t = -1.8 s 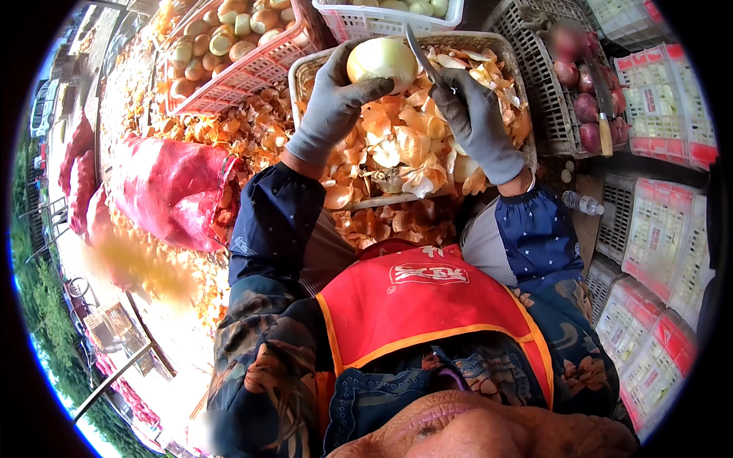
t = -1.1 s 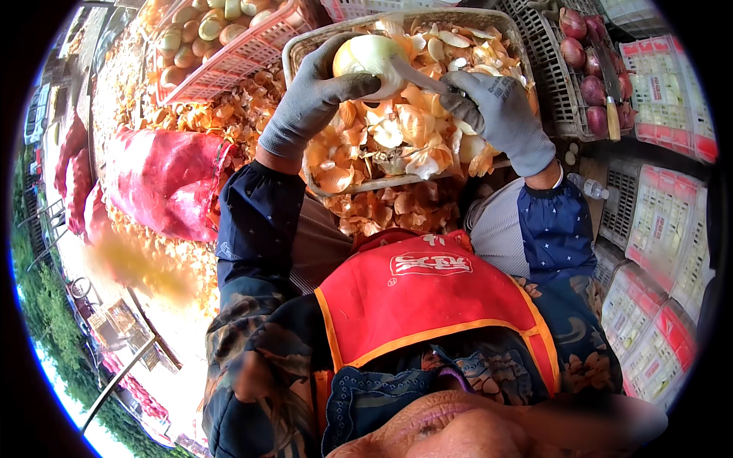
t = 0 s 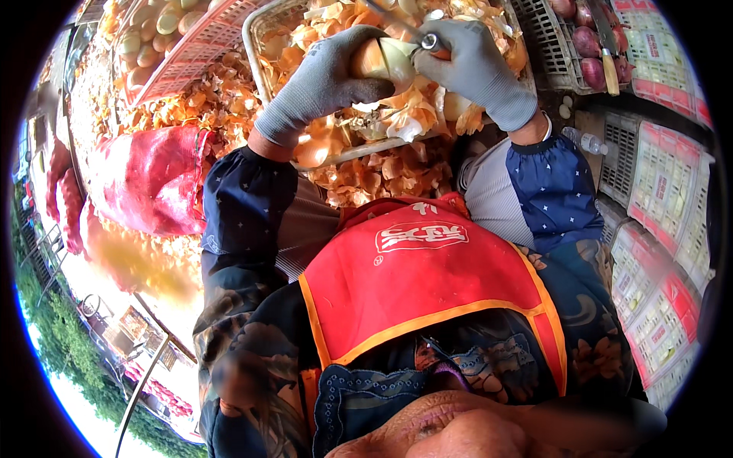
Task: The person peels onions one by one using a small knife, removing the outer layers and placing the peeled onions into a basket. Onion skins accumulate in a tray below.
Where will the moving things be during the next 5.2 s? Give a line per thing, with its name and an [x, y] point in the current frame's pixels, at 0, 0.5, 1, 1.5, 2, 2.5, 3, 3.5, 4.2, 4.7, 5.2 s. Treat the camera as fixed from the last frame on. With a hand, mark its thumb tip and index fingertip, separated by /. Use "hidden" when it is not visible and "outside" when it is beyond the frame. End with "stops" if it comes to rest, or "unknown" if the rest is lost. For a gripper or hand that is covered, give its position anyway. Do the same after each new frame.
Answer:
small knife: [410, 30] [450, 4] [433, 16] [439, 17] [450, 15] [442, 16] [451, 13] [494, 10] [470, 6] [536, 40] [388, 40]
large yellow onion: [384, 64] [372, 28] [389, 56] [383, 43] [390, 50] [384, 32] [388, 34] [379, 25] [393, 30] [387, 18] [369, 13]
left hand: [391, 89]/[388, 38] [378, 58]/outside [390, 77]/[401, 30] [395, 67]/[387, 14] [398, 72]/[392, 19] [396, 54]/[379, 8] [399, 54]/[381, 7] [373, 22]/outside [413, 41]/outside [346, 8]/outside [384, 34]/[389, 13]
right hand: [412, 54]/[418, 35] [434, 31]/[430, 18] [415, 52]/[409, 40] [415, 47]/[414, 29] [429, 30]/[428, 26] [410, 44]/[425, 30] [431, 20]/[436, 12] outside [446, 5]/[432, 8] outside [411, 56]/[425, 38]

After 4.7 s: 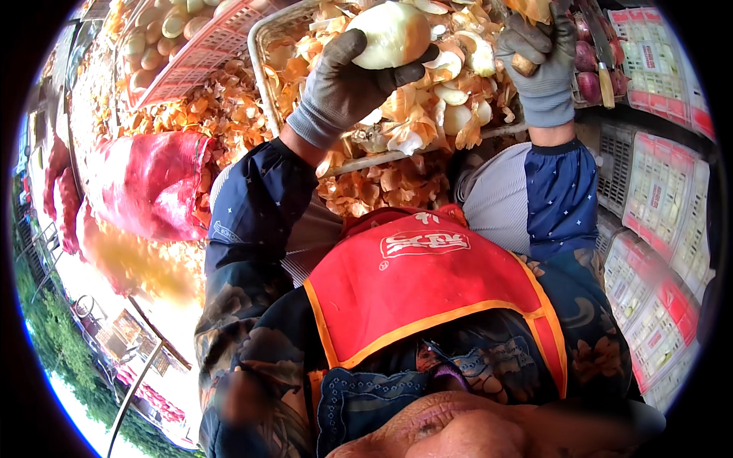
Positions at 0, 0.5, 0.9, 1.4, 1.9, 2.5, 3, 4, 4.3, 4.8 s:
small knife: [529, 55] [389, 57] [384, 53] [420, 33] [413, 30] [503, 23] [496, 15] [441, 2] [424, 22] [420, 39]
large yellow onion: [388, 35] [371, 30] [371, 41] [364, 45] [383, 57] [383, 42] [411, 56] hidden hidden hidden
left hand: [350, 27]/[396, 15] [385, 51]/[390, 30] [379, 41]/[380, 31] [328, 27]/[366, 19] [347, 33]/[381, 32] [332, 19]/[397, 25] [379, 29]/[417, 30] outside [206, 18]/[185, 22] [180, 30]/[162, 30]
right hand: [556, 4]/[538, 5] [411, 72]/[424, 55] [405, 67]/[422, 52] [401, 58]/[410, 26] [417, 49]/[422, 37] [500, 28]/[489, 38] [502, 39]/[479, 23] [434, 39]/[427, 39] [419, 58]/[415, 54] [414, 70]/[412, 64]

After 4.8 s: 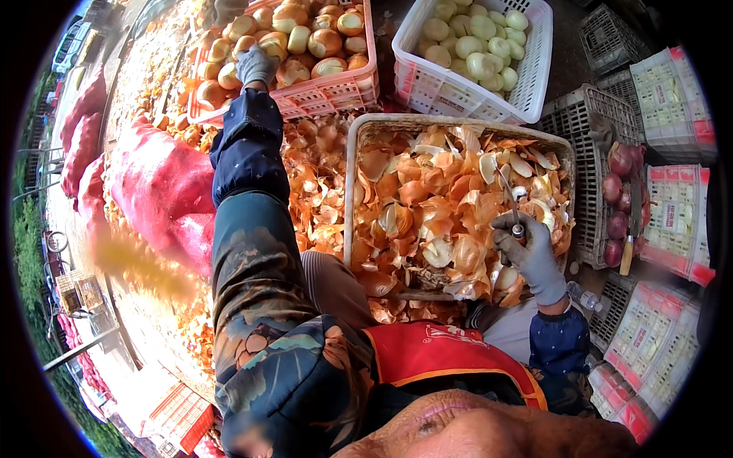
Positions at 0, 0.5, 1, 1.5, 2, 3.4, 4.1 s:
small knife: [513, 208] [511, 200] [504, 215] [509, 223] [562, 239] [613, 290] [591, 254]
small yellow onion: [273, 47] [344, 49] [542, 258] [530, 278] [527, 301] [513, 346] [514, 341]
left hand: [276, 56]/[258, 43] [345, 52]/[330, 26] [499, 204]/[495, 159] [500, 219]/[498, 177] [503, 247]/[501, 196] [499, 268]/[513, 246] [491, 262]/[507, 237]
right hand: [499, 236]/[497, 227] [505, 222]/[502, 211] [512, 241]/[525, 215] [517, 250]/[527, 238] [524, 273]/[531, 243] [624, 286]/[610, 290] [564, 251]/[572, 247]

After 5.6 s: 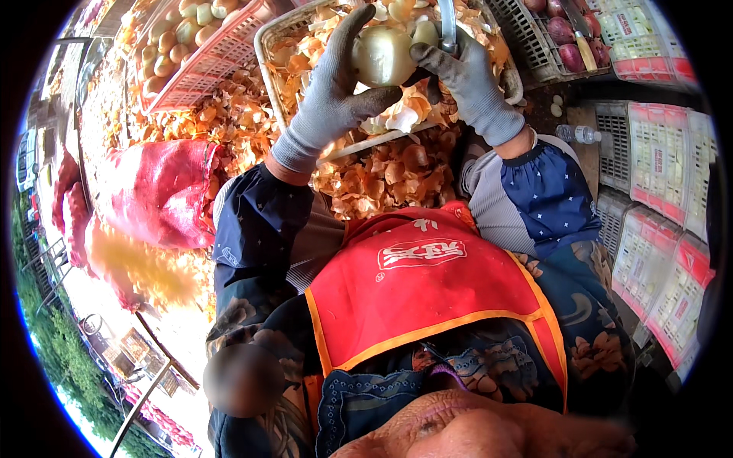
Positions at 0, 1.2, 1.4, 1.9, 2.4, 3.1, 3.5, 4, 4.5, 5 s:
small knife: [448, 23] [419, 63] [451, 24] [496, 18] [457, 36] [446, 20] outside [387, 18] [381, 29] [395, 19]
small yellow onion: [383, 56] [387, 72] [384, 70] [394, 75] [391, 73] [400, 60] [380, 37] [373, 25] [368, 32] [366, 29]
left hand: [401, 90]/[368, 8] [380, 77]/[405, 56] [397, 94]/[395, 39] [409, 107]/[400, 40] [405, 101]/[389, 36] [413, 88]/[404, 27] [341, 16]/[392, 15] [337, 4]/[388, 11] [334, 6]/[384, 16] [333, 6]/[376, 14]
right hand: [418, 51]/[415, 42] [424, 83]/[431, 60] [463, 49]/[434, 61] [455, 26]/[457, 24] [428, 53]/[430, 30] [422, 47]/[414, 26] [454, 4]/outside [395, 36]/[414, 24] [405, 38]/[404, 18] [410, 13]/[410, 14]

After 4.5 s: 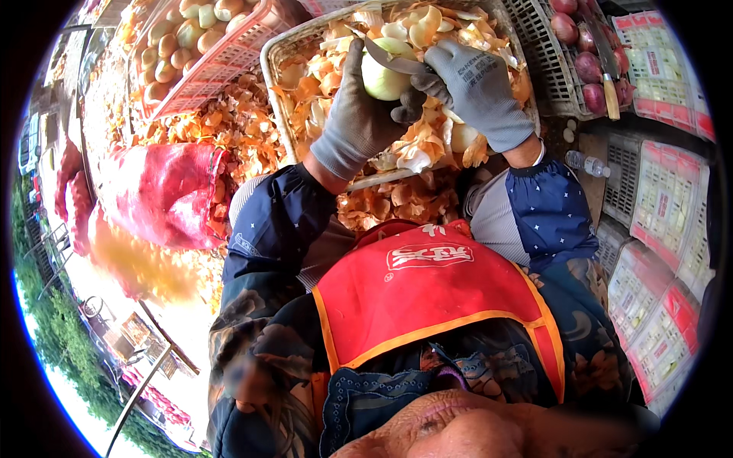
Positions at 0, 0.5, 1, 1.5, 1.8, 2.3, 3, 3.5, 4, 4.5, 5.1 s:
small knife: [401, 64] [417, 54] [433, 17] [427, 39] [413, 43] [431, 24] [393, 107] [406, 92] [449, 61] [462, 76] [462, 73]
small yellow onion: [387, 69] [385, 61] outside hidden hidden hidden hidden hidden hidden hidden hidden
brown-skinned yellow onion: hidden hidden hidden [216, 36] [212, 33] [337, 26] [348, 93] [360, 101] [347, 98] [381, 108] [411, 92]
left hand: [351, 38]/[407, 53] [350, 35]/[397, 44] outside [221, 30]/[207, 40] [216, 30]/[198, 29] [318, 36]/outside [353, 111]/[343, 68] [365, 112]/[349, 72] [350, 118]/[336, 70] [386, 115]/[374, 79] [420, 138]/[386, 67]
right hand: [426, 77]/[428, 54] [436, 51]/[435, 48] [424, 40]/[411, 50] [419, 62]/[413, 72] [408, 66]/[403, 77] [405, 60]/[402, 54] [416, 133]/[414, 103] [424, 111]/[427, 93] [424, 94]/[432, 93] [424, 111]/[428, 66] [440, 92]/[426, 90]

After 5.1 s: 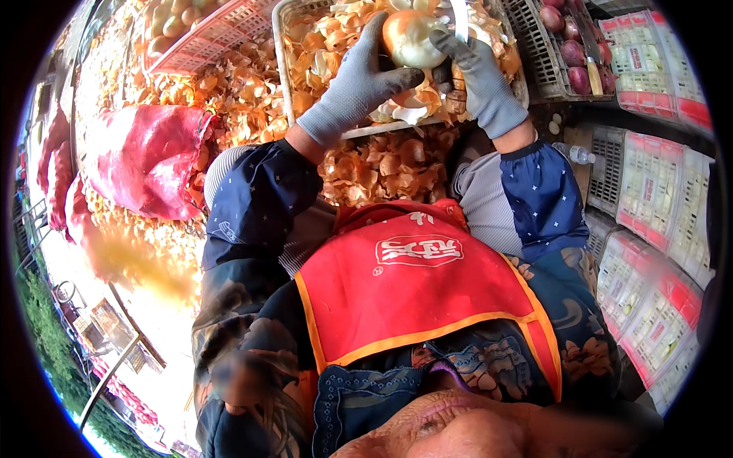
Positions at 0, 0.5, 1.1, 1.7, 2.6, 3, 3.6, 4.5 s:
small knife: [460, 23] [459, 22] [447, 21] [459, 28] [394, 63] [422, 19] [408, 25] [414, 53]
brown-skinned yellow onion: [413, 39] [418, 40] [422, 48] [413, 51] [386, 49] [387, 55] outside hidden
left hand: [421, 74]/[394, 15] [395, 50]/outside [390, 45]/[398, 8] [397, 44]/[401, 18] [384, 48]/[382, 26] [399, 74]/[382, 36] outside [205, 5]/[188, 15]
right hand: [441, 35]/[428, 38] [449, 37]/[428, 40] [436, 46]/[420, 48] [425, 62]/[438, 26] [416, 81]/[426, 59] [441, 42]/[445, 32] [416, 35]/[405, 53] [414, 59]/[411, 57]

